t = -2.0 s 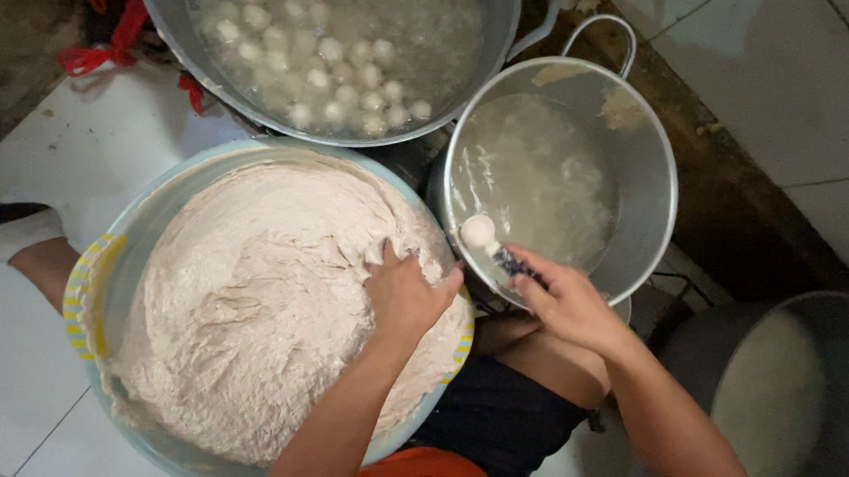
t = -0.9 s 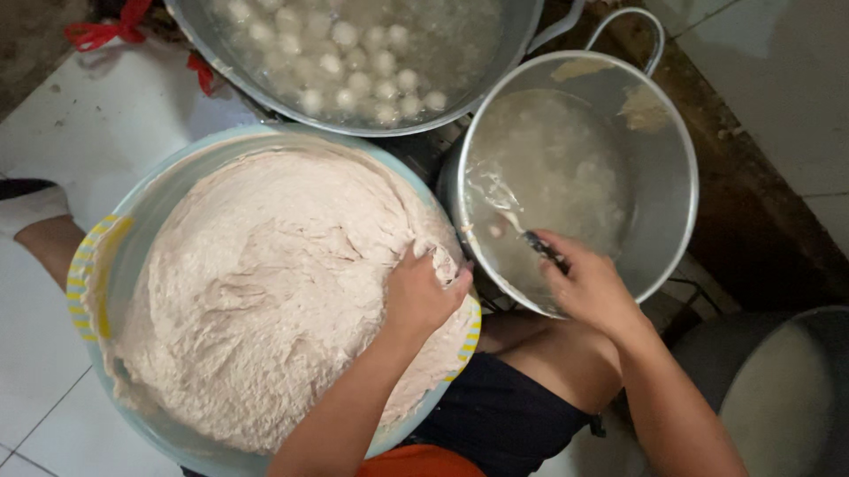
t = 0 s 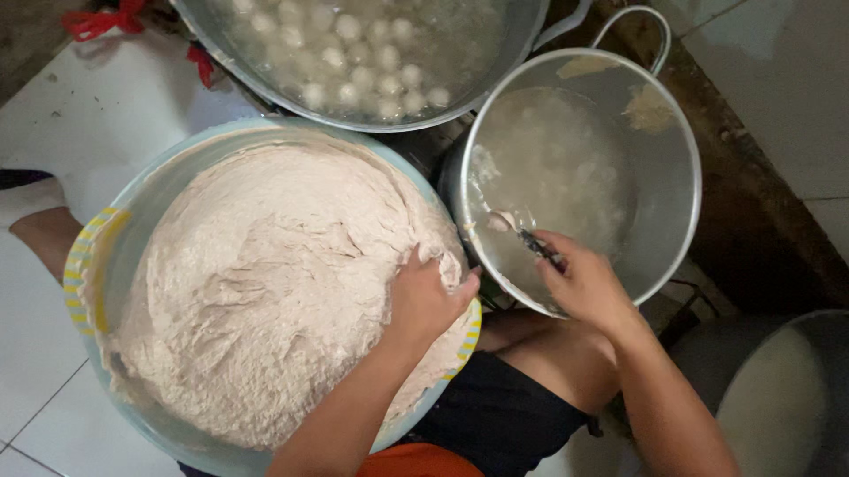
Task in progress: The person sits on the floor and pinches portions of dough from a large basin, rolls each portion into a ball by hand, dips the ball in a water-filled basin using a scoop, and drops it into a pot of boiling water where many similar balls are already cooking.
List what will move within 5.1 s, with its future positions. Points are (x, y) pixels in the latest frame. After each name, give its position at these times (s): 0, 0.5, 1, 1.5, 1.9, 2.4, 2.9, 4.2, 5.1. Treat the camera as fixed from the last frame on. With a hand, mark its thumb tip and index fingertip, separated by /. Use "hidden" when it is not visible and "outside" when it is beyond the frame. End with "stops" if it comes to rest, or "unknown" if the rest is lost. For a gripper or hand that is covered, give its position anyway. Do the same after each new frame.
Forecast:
small white scoop with black handle: (523, 235) (483, 294) (511, 225) (529, 229) (479, 288) (537, 242) (486, 290) (540, 240) (555, 217)
left hand: (475, 274)/(442, 256) (473, 268)/(461, 263) (440, 257)/(392, 242) (461, 254)/(439, 248) (463, 270)/(452, 265) (463, 258)/(448, 252) (456, 280)/(444, 267) (467, 267)/(438, 250) (428, 267)/(410, 261)
right hand: (539, 263)/(537, 231) (504, 323)/(491, 289) (532, 256)/(521, 221) (546, 263)/(534, 251) (503, 321)/(485, 291) (553, 272)/(550, 244) (505, 315)/(487, 286) (558, 268)/(554, 236) (565, 242)/(564, 209)

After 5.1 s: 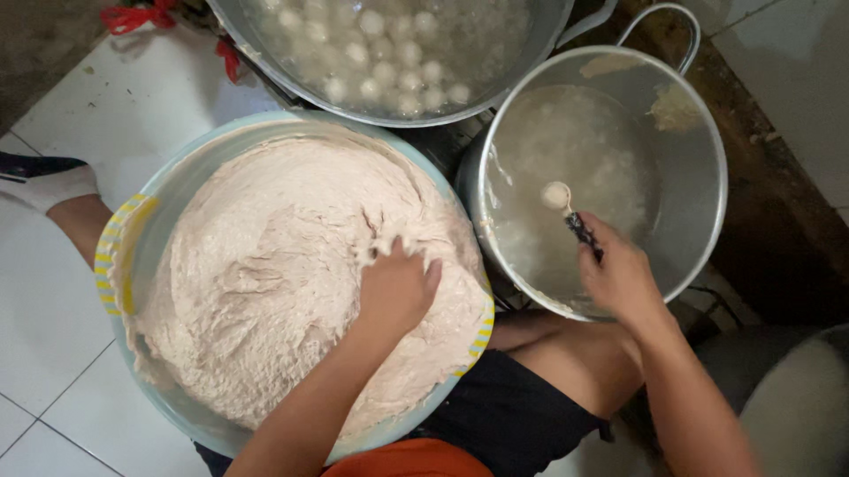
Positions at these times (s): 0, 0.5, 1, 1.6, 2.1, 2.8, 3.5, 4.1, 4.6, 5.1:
small white scoop with black handle: (573, 219) (602, 212) (506, 288) (515, 272) (556, 238) (540, 246) (493, 287) (533, 210) (507, 271) (529, 249)
left hand: (442, 264)/(424, 258) (476, 241)/(429, 218) (473, 280)/(459, 253) (467, 276)/(432, 248) (476, 262)/(462, 257) (480, 274)/(446, 252) (472, 287)/(447, 263) (471, 263)/(427, 243) (480, 264)/(465, 250) (473, 263)/(441, 239)
right hand: (582, 245)/(582, 210) (613, 243)/(625, 209) (529, 319)/(515, 298) (539, 297)/(520, 270) (573, 268)/(563, 243) (554, 276)/(548, 241) (512, 317)/(496, 285) (546, 236)/(544, 210) (532, 303)/(515, 275) (550, 280)/(538, 246)

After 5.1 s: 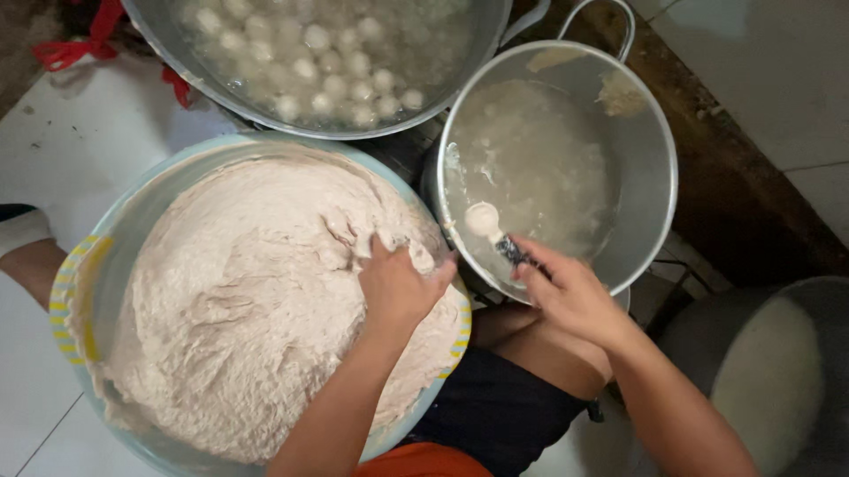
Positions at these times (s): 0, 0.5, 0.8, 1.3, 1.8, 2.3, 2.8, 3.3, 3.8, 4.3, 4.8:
small white scoop with black handle: (501, 244) (475, 275) (478, 271) (504, 254) (488, 259) (512, 241) (464, 287) (493, 194) (516, 212) (467, 285) (502, 226)
left hand: (449, 264)/(416, 244) (456, 267)/(437, 260) (451, 271)/(421, 255) (454, 262)/(442, 255) (450, 269)/(419, 264) (453, 262)/(442, 263) (451, 285)/(420, 284) (438, 272)/(395, 256) (461, 255)/(444, 256) (446, 271)/(436, 259) (450, 261)/(422, 253)
right hand: (525, 272)/(510, 239) (500, 302)/(486, 262) (506, 299)/(485, 267) (522, 282)/(511, 249) (512, 289)/(491, 251) (533, 269)/(518, 242) (490, 315)/(470, 287) (509, 223)/(511, 193) (534, 244)/(523, 231) (495, 312)/(481, 276) (520, 249)/(510, 213)

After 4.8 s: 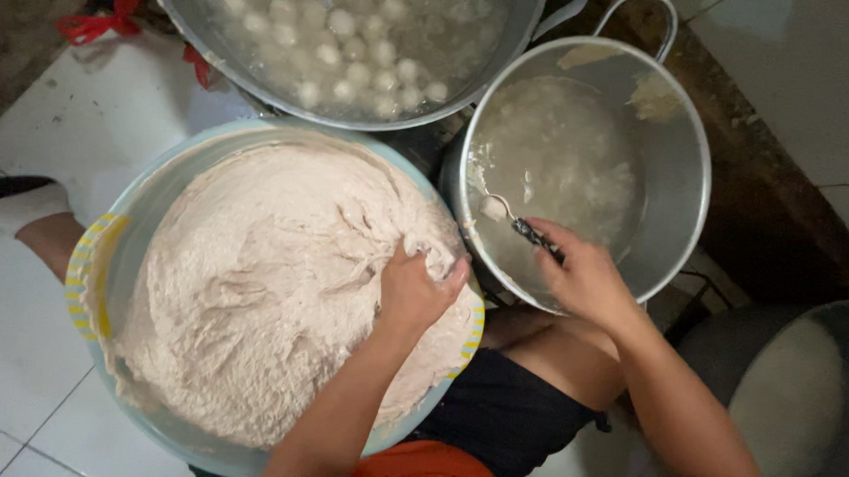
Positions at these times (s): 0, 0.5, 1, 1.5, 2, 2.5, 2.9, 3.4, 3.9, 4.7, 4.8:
small white scoop with black handle: (519, 225) (480, 284) (530, 209) (505, 269) (441, 353) (575, 168) (575, 223) (497, 281) (500, 269) (477, 297) (479, 290)
left hand: (463, 259)/(435, 248) (463, 271)/(451, 259) (421, 282)/(411, 282) (414, 292)/(407, 276) (374, 300)/(349, 273) (210, 223)/(136, 237) (379, 138)/(312, 132) (462, 273)/(450, 257) (451, 271)/(432, 257) (458, 288)/(438, 271) (451, 290)/(419, 260)
right hand: (535, 250)/(528, 213) (505, 313)/(491, 275) (545, 239)/(537, 200) (583, 352)/(531, 259) (522, 414)/(445, 349) (595, 236)/(582, 175) (593, 245)/(589, 225) (526, 306)/(515, 278) (522, 298)/(511, 265) (500, 326)/(480, 294) (505, 318)/(485, 286)

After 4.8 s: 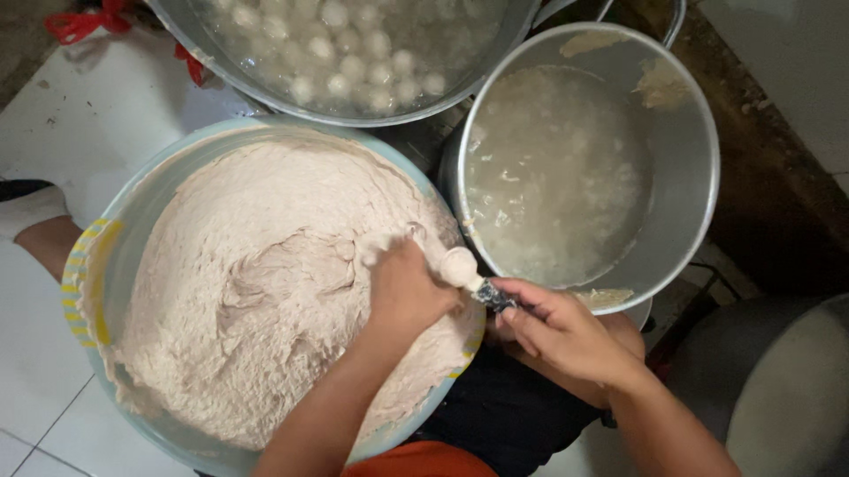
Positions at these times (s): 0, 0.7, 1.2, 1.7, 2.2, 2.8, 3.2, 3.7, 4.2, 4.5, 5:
small white scoop with black handle: (482, 288) (557, 199) (481, 291) (548, 234) (483, 288) (572, 193) (604, 201) (567, 211) (482, 296) (491, 289) (445, 288)
left hand: (453, 287)/(421, 257) (459, 256)/(447, 254) (463, 276)/(448, 264) (465, 258)/(451, 249) (462, 281)/(444, 264) (195, 321)/(177, 315) (94, 160)/(143, 173) (446, 228)/(437, 226) (465, 280)/(451, 270) (457, 299)/(433, 271) (468, 396)/(452, 356)
right hand: (508, 315)/(487, 283) (567, 236)/(574, 209) (505, 319)/(486, 290) (560, 266)/(556, 235) (507, 315)/(486, 283) (583, 222)/(582, 184) (616, 233)/(617, 198) (578, 248)/(584, 215) (506, 325)/(493, 287) (514, 317)/(496, 285) (483, 319)/(460, 285)

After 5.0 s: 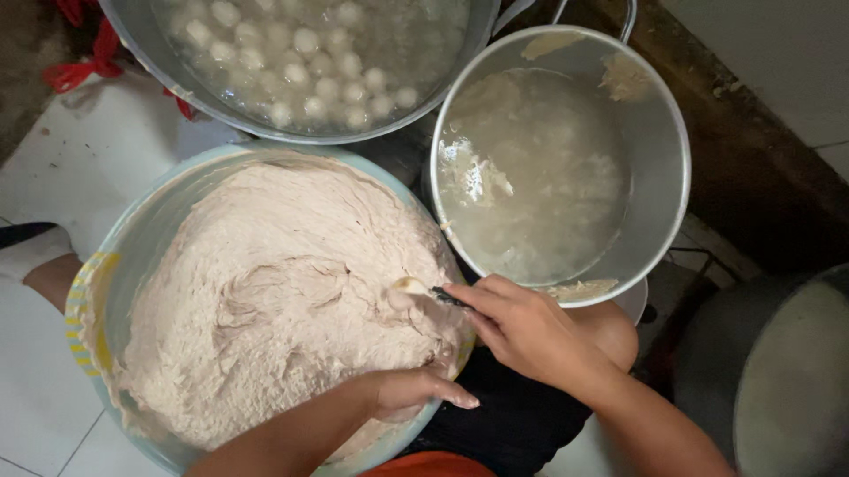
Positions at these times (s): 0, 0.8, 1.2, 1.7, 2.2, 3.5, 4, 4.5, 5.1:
small white scoop with black handle: (436, 293) (583, 203) (535, 213) (489, 279) (492, 273) (518, 210) (483, 278) (521, 240) (478, 290)
left hand: (472, 400)/(456, 362) (453, 386)/(432, 345) (446, 278)/(408, 232) (456, 273)/(436, 259) (450, 280)/(419, 255) (449, 265)/(427, 253) (458, 266)/(439, 256) (459, 271)/(430, 255) (465, 274)/(456, 263)
right hand: (476, 320)/(451, 289) (592, 233)/(596, 206) (543, 242)/(548, 208) (512, 307)/(508, 279) (518, 298)/(502, 272) (537, 239)/(528, 203) (507, 304)/(495, 271) (537, 268)/(527, 236) (503, 316)/(489, 280)

